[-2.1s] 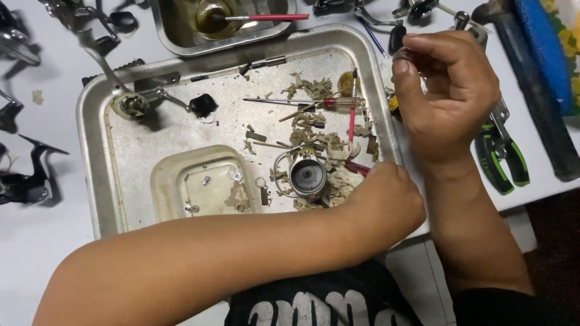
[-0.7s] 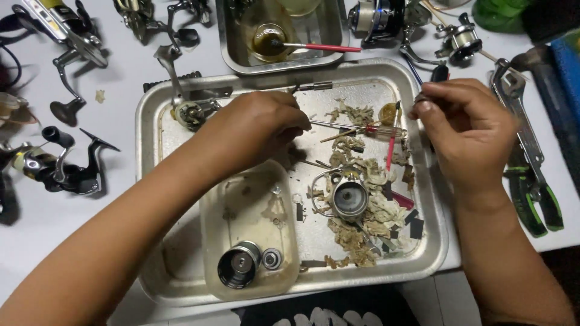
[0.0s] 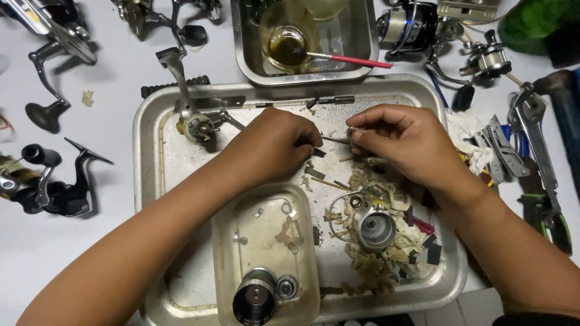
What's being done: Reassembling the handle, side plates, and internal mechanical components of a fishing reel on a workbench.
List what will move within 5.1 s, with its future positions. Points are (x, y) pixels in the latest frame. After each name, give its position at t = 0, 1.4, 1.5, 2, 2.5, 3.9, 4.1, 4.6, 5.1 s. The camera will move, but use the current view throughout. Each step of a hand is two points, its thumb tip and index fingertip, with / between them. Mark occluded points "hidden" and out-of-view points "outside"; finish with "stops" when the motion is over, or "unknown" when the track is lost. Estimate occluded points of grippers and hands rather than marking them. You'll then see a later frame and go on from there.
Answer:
small round metal bearing: (352, 133) (344, 131) (337, 132) (317, 141) (310, 145) hidden (315, 147) (345, 129) (342, 128)
left hand: (309, 147)/(321, 148) (310, 175)/(297, 172) (311, 176)/(299, 172) (303, 174)/(292, 170) (307, 177)/(297, 165) (307, 179)/(292, 172) (311, 181)/(294, 170) (309, 177)/(295, 164) (308, 178)/(294, 163)
right hand: (355, 140)/(348, 123) (347, 137)/(342, 123) (340, 139)/(336, 122) (320, 146)/(318, 134) (314, 151)/(311, 144) (313, 161)/(319, 154) (320, 151)/(316, 147) (351, 130)/(344, 119) (348, 132)/(341, 120)

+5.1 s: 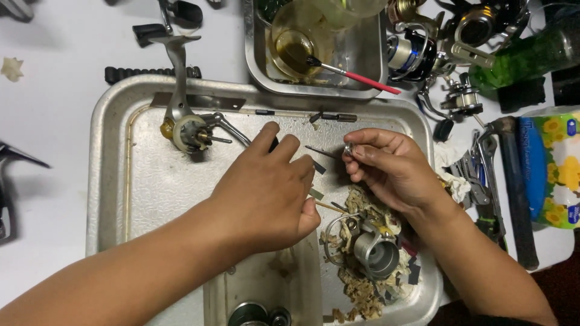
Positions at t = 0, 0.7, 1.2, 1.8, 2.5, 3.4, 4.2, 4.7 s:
small round metal bearing: (349, 149) hidden hidden (323, 164) (342, 147) hidden (340, 151) (347, 152)
left hand: (317, 203)/(293, 182) (314, 205)/(289, 189) (317, 206)/(290, 188) (319, 205)/(290, 187) (317, 203)/(290, 186) (319, 205)/(285, 192) (319, 201)/(286, 192) (317, 201)/(282, 197)
right hand: (356, 154)/(348, 141) (318, 174)/(316, 166) (313, 181)/(320, 174) (331, 168)/(328, 158) (347, 150)/(341, 139) (315, 179)/(324, 173) (347, 152)/(343, 144) (353, 153)/(347, 143)

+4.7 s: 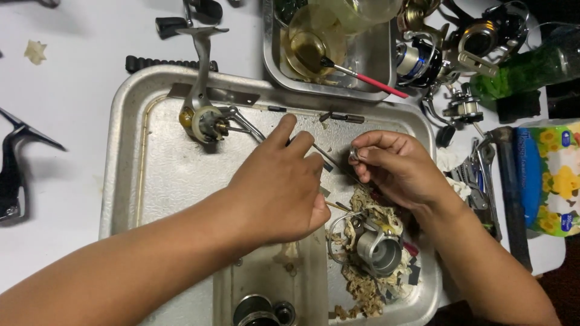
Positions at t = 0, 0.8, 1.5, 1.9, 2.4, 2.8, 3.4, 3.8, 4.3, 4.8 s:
small round metal bearing: (354, 155) hidden hidden (352, 154) (365, 160) (376, 189) (386, 202) (392, 196) (399, 188) (396, 182)
left hand: (327, 201)/(291, 196) (327, 201)/(296, 185) (327, 202)/(296, 186) (327, 199)/(299, 188) (365, 193)/(356, 156) (384, 214)/(376, 191) (394, 225)/(400, 208) (404, 219)/(395, 200) (409, 191)/(412, 183) (412, 190)/(414, 191)
right hand: (360, 156)/(355, 146) (324, 179)/(330, 170) (331, 176)/(331, 169) (358, 157)/(356, 149) (374, 162)/(368, 153) (374, 186)/(370, 176) (380, 198)/(376, 187) (394, 206)/(383, 180) (396, 186)/(386, 174) (389, 182)/(382, 166)

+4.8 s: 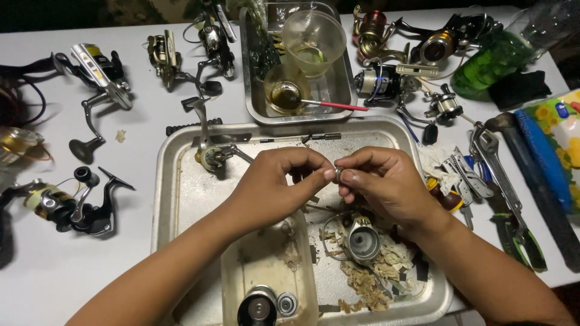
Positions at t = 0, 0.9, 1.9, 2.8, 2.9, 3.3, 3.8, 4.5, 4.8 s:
small round metal bearing: (337, 172) (333, 164) hidden (325, 167) (329, 167) (321, 168) (303, 174) (307, 170) (309, 167)
left hand: (331, 171)/(336, 172) (303, 199)/(290, 183) (309, 207)/(290, 176) stops
right hand: (345, 176)/(339, 165) (338, 165)/(334, 155) (309, 182)/(306, 176) (332, 167)/(325, 160) (336, 167)/(329, 161) (326, 168)/(322, 162) (310, 181)/(308, 177) (308, 184)/(317, 186) (313, 170)/(310, 169)

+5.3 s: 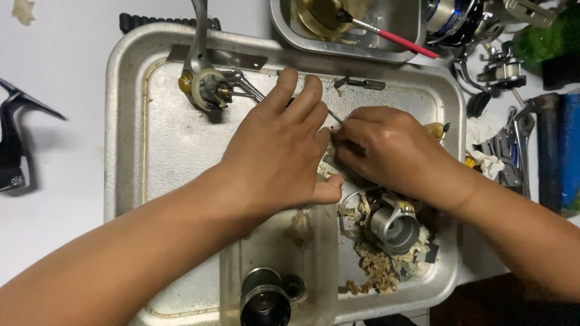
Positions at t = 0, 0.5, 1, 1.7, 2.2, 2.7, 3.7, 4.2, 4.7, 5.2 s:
small round metal bearing: (343, 127) (339, 130) (361, 123) (393, 112) (378, 120) (347, 129) (347, 125) (347, 124) hidden hidden
right hand: (341, 146)/(340, 142) (346, 138)/(346, 136) (341, 145)/(354, 149) (401, 120)/(393, 106) (387, 125)/(380, 112) (354, 132)/(350, 125) (344, 138)/(343, 133) (354, 130)/(350, 123) (347, 143)/(345, 140) (342, 140)/(345, 140)

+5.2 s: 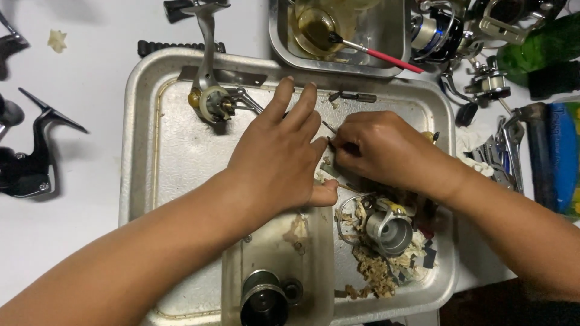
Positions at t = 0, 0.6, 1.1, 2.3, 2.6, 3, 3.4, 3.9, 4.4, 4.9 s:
small round metal bearing: hidden hidden (378, 123) (415, 158) (417, 156) (418, 148) (408, 152) (406, 154) (400, 147) (402, 147)
small dark sandpaper strip: (331, 145) (333, 145) (349, 177) stops
left hand: (341, 191)/(316, 137) (340, 192)/(316, 140) (349, 184)/(322, 152) (429, 156)/(430, 145) (426, 162)/(427, 143) (411, 161)/(414, 127) (403, 162)/(406, 107) (396, 160)/(409, 106) (389, 154)/(403, 115) (394, 155)/(402, 105)
right hand: (338, 151)/(340, 151) (343, 154)/(340, 149) (387, 128)/(379, 115) (414, 156)/(402, 141) (421, 155)/(409, 139) (427, 149)/(422, 132) (418, 154)/(415, 136) (416, 152)/(414, 137) (407, 147)/(406, 131) (411, 147)/(408, 129)

